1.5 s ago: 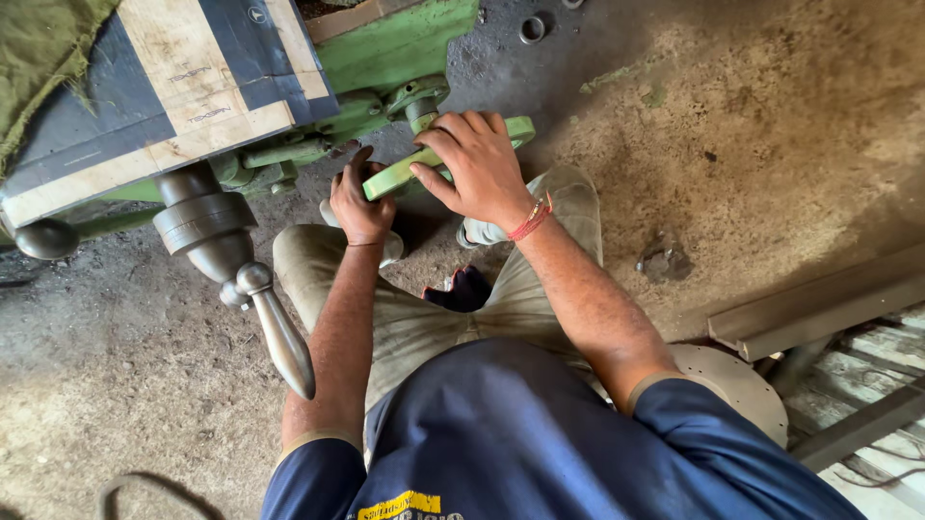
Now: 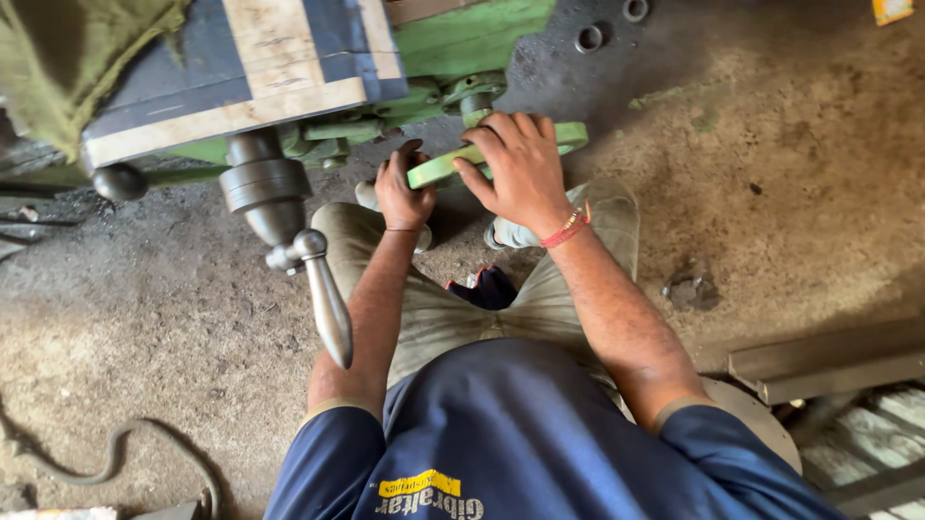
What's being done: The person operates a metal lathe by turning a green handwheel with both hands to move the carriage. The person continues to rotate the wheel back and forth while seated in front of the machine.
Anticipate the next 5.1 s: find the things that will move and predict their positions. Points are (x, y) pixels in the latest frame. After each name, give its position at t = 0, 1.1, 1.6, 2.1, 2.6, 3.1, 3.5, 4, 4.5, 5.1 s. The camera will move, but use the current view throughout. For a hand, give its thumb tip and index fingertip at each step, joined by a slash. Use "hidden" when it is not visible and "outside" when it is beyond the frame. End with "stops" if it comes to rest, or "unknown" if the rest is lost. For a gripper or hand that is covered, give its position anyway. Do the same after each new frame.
green handwheel: (496, 156) (512, 153) (506, 151) (506, 150) (502, 144) (498, 164) (494, 171) stops
left hand: (423, 163)/(419, 144) (459, 156)/(454, 113) (460, 159)/(454, 110) (464, 161)/(457, 115) (460, 152)/(453, 109) (452, 182)/(439, 132) (450, 195)/(436, 152) stops
right hand: (457, 164)/(469, 140) (439, 180)/(452, 102) (535, 158)/(524, 121) (538, 142)/(550, 125) (528, 123)/(549, 120) (533, 158)/(542, 142) (536, 165)/(542, 158) (522, 163)/(532, 157) (521, 164)/(531, 155) (521, 164)/(530, 149)

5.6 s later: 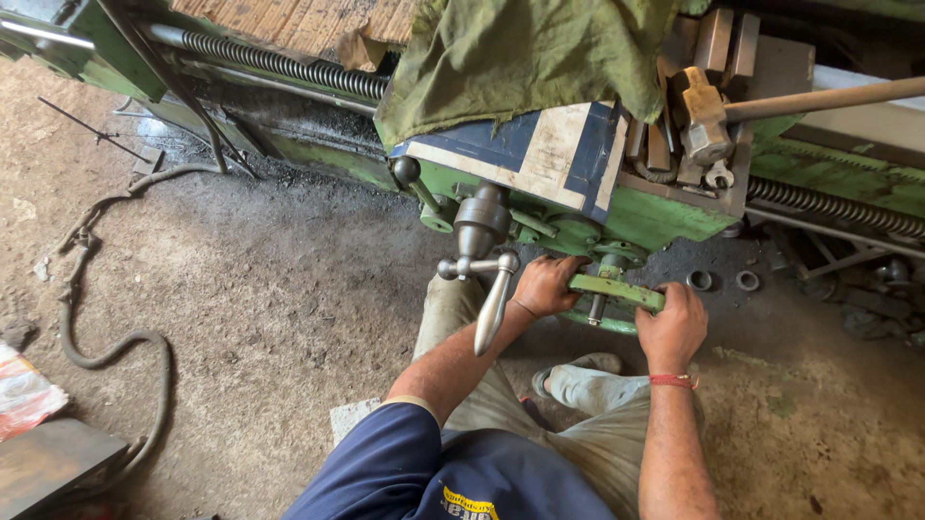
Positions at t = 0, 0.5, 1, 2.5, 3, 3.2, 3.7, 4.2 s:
right hand: (642, 305)/(658, 294) (640, 304)/(655, 292) (636, 300)/(650, 283) (634, 304)/(645, 267) (718, 188)/(716, 180) (700, 188)/(701, 181) (698, 194)/(698, 190) (697, 177)/(701, 171)

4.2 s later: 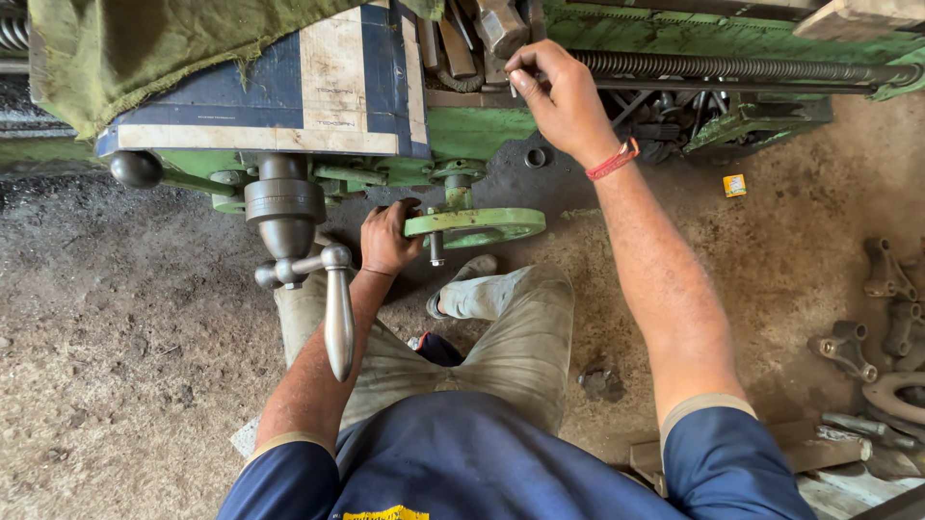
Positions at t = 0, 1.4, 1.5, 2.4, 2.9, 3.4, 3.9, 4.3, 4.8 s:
green handwheel: (474, 224) (475, 226) (474, 226) (474, 228) (474, 227) (458, 226) (450, 227) (470, 223) (473, 226)
small metal tool bit: (513, 85) (505, 80) (513, 71) (555, 50) (560, 44) hidden hidden hidden hidden
left hand: (418, 217)/(415, 204) (418, 222)/(413, 210) (419, 224)/(413, 211) (418, 229)/(412, 213) (415, 234)/(410, 211) (411, 232)/(406, 211) (409, 243)/(396, 197) (440, 246)/(426, 184) (445, 234)/(428, 192)
right hand: (514, 76)/(516, 67) (509, 80)/(510, 71) (512, 76)/(513, 65) (554, 50)/(553, 46) (566, 48)/(570, 29) (469, 223)/(484, 202) (458, 236)/(478, 211) (468, 243)/(470, 199) (472, 249)/(466, 203)

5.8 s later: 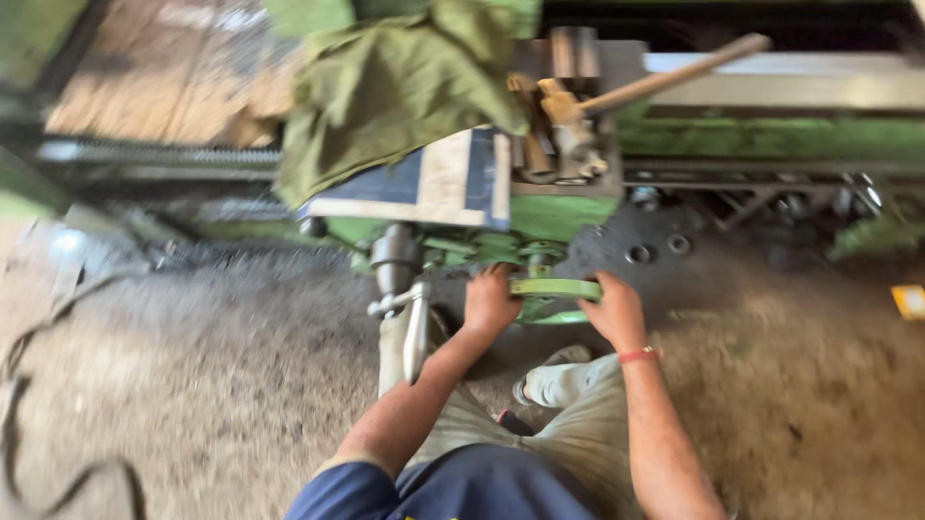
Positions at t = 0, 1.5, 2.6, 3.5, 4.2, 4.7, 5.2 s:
green handwheel: (554, 293) (550, 300) (542, 291) (533, 290) stops
left hand: (515, 294)/(513, 269) (512, 305)/(509, 263) (510, 295)/(522, 261) (505, 291)/(512, 262) (503, 289)/(509, 260) stops
right hand: (578, 299)/(585, 282) (565, 297)/(572, 280) (564, 296)/(568, 275) (562, 295)/(575, 271) (563, 300)/(574, 274) (561, 301)/(574, 274) (554, 297)/(567, 270)

